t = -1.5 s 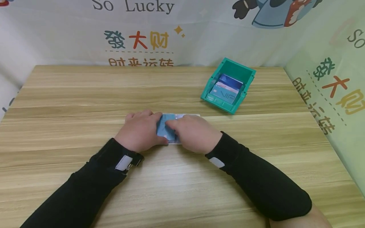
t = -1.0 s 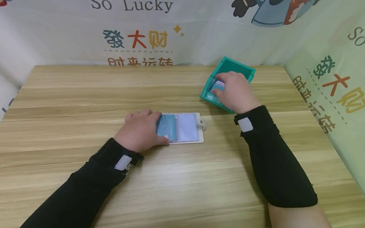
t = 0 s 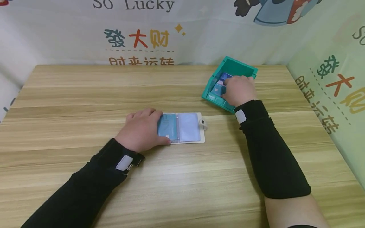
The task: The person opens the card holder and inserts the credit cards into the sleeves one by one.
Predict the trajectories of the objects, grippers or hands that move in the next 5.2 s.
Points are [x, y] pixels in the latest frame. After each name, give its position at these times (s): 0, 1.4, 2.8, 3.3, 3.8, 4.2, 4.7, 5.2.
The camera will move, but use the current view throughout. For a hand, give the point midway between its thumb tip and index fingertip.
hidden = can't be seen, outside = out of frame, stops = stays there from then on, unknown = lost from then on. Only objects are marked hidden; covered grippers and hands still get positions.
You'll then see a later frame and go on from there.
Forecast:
teal VIP card: [218, 91] [218, 90] [220, 89] [221, 87] [224, 78] [215, 81] [196, 97] [177, 105]
left hand: [164, 127] [164, 126] [164, 126] [164, 126] [164, 123] [164, 121] [168, 115] [171, 111]
right hand: [216, 91] [222, 92] [219, 87] [219, 83] [221, 76] [213, 76] [192, 88] [177, 98]

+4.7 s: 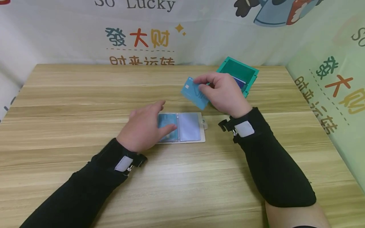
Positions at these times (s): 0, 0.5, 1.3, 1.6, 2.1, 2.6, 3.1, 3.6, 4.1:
teal VIP card: [196, 93] [179, 103] [170, 112] [171, 118] [170, 122] [173, 124] stops
left hand: [168, 114] [171, 110] [163, 105] [164, 112] [165, 116] [167, 117] [169, 118] [168, 119] [171, 126]
right hand: [192, 87] [177, 97] [180, 110] [187, 116] stops

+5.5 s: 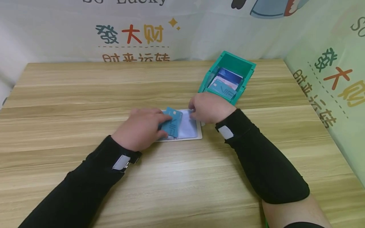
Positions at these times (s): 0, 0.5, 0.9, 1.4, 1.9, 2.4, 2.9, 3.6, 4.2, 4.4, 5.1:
teal VIP card: [172, 122] [175, 123] [179, 123] [183, 123] [186, 123] [184, 123] stops
left hand: [167, 126] [170, 125] [175, 125] [179, 125] [181, 125] [176, 123] [168, 115] [161, 120] stops
right hand: [185, 114] [186, 113] [186, 113] [186, 111] [186, 113] [188, 114] [181, 120] [181, 122] [180, 121] [180, 121] [174, 113]

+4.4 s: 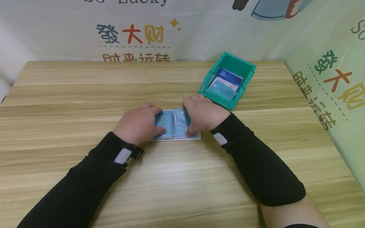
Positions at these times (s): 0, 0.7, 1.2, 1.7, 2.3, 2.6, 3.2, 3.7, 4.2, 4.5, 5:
teal VIP card: [182, 124] [182, 123] [181, 122] [176, 121] [167, 124] stops
teal VIP card: [223, 89] [223, 89] [223, 89] [223, 89] [223, 89] [223, 89] [223, 89] [216, 86] stops
left hand: [161, 121] [162, 121] [162, 122] [163, 123] [159, 122] [153, 114] [158, 122] stops
right hand: [180, 122] [174, 114] [178, 110] [171, 109] [168, 116] [168, 120] [177, 108] [218, 89] [219, 92] [219, 93] [219, 88]

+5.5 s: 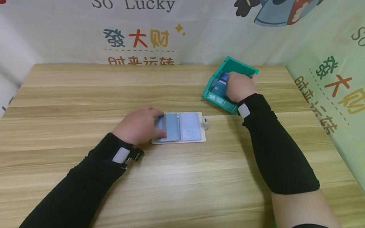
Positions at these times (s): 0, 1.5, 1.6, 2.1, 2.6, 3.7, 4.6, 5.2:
teal VIP card: [220, 89] [189, 114] [189, 114] [189, 120] [184, 121] [178, 128] [174, 127] [170, 127]
right hand: [222, 89] [184, 105] [184, 106] [182, 111] [182, 114] [174, 119] [170, 126] [167, 126]

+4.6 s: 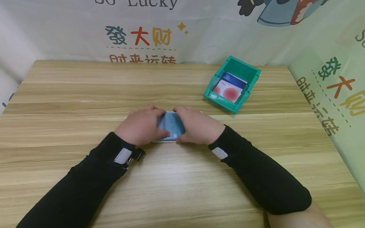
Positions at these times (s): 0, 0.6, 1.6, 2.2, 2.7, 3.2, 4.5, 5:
white card holder with clear sleeves: [179, 128] [177, 128] [176, 128] [174, 128] [175, 127] [176, 127] [170, 128] [167, 130]
teal VIP card: [175, 126] [171, 126] [168, 125] [166, 126] [166, 125] [166, 126] [161, 125] hidden
left hand: [165, 122] [165, 122] [163, 119] [162, 119] [160, 119] [157, 112] [162, 112] [166, 118]
right hand: [171, 125] [168, 125] [167, 127] [166, 127] [166, 126] [166, 127] [180, 126] [175, 127]

